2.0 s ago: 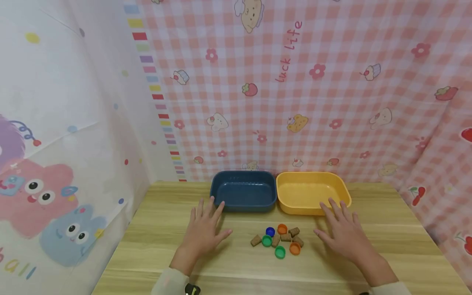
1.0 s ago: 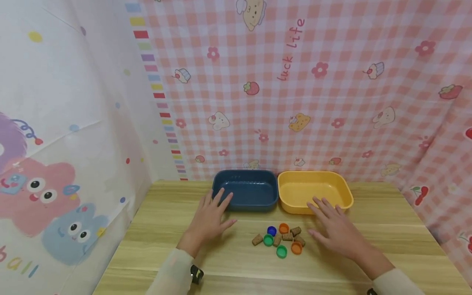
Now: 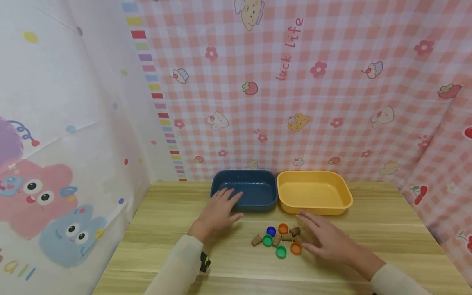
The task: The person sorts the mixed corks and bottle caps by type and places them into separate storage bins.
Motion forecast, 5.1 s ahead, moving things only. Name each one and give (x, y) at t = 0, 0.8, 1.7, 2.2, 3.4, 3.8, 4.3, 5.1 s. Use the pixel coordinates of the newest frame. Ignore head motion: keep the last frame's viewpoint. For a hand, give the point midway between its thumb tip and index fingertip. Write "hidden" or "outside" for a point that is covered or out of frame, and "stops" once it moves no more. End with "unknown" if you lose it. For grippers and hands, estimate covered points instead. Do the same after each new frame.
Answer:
brown cork: (295, 231) (295, 231) (295, 231) (295, 231) (295, 229) (294, 222) (290, 211) (276, 195)
left hand: (241, 201) (235, 202) (231, 203) stops
right hand: (295, 226) (293, 231) (292, 226) (290, 227) (291, 224) (290, 219) (286, 208) (272, 194)

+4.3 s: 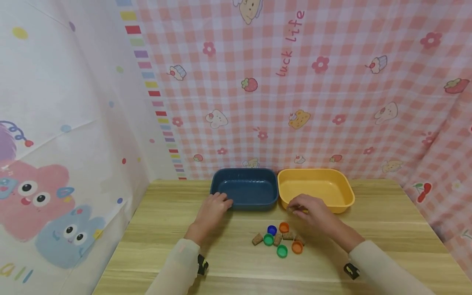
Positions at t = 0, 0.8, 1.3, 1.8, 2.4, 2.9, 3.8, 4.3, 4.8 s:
brown cork: (291, 211) (277, 194) (269, 190) (262, 189) (258, 189) (259, 190) (260, 195) stops
right hand: (287, 207) (273, 193) (265, 188) (258, 188) (255, 187) (254, 188) (254, 187) (257, 186) (265, 191)

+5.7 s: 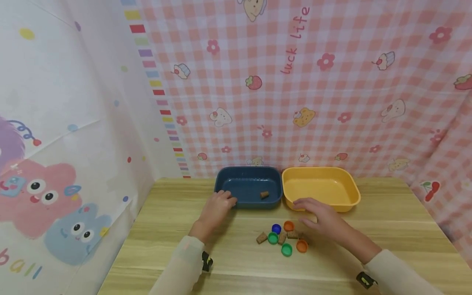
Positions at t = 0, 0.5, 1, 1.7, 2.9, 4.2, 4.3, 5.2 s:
brown cork: (305, 238) (305, 238) (305, 238) (305, 238) (306, 232) (293, 196) (290, 193) (276, 180)
right hand: (292, 211) (297, 226) (298, 234) (299, 233) (298, 228) (287, 195) (285, 193) (270, 180)

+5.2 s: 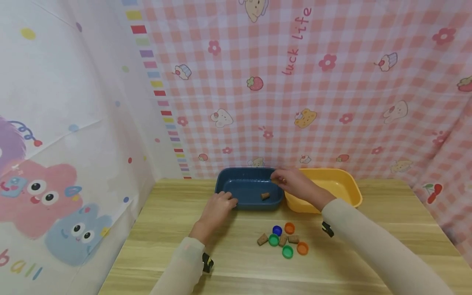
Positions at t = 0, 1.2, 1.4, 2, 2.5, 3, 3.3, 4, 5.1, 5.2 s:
brown cork: (277, 181) (269, 178) (268, 179) (268, 189) stops
right hand: (271, 181) (263, 178) (263, 179) (261, 182) (261, 182) (264, 188) (269, 191) (280, 204) (294, 232) (294, 236)

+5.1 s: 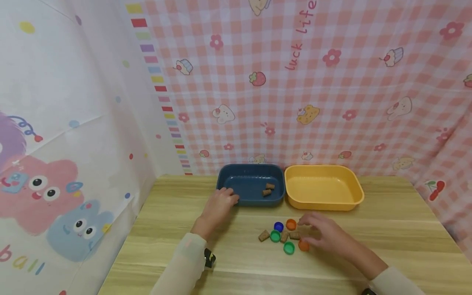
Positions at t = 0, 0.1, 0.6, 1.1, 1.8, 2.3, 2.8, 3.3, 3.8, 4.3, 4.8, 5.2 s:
orange bottle cap: (304, 245) (304, 245) (304, 245) (304, 244) (306, 243) (310, 238) (317, 220) (318, 204) (320, 193) (320, 188) (312, 185) (309, 184)
right hand: (296, 229) (296, 233) (294, 240) (296, 241) (298, 240) (302, 235) (310, 220) (312, 204) (314, 193) (312, 187) (305, 184) (302, 182)

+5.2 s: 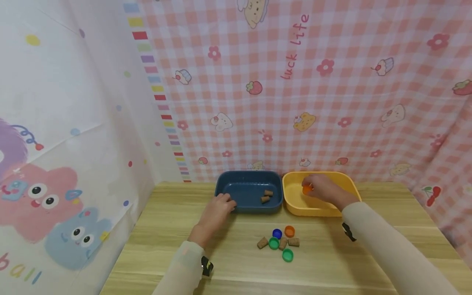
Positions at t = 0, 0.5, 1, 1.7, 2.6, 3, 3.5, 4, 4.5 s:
right hand: (300, 188) (298, 188) (296, 189) (298, 186) (305, 199) (298, 213) (290, 231) (288, 239) (287, 239)

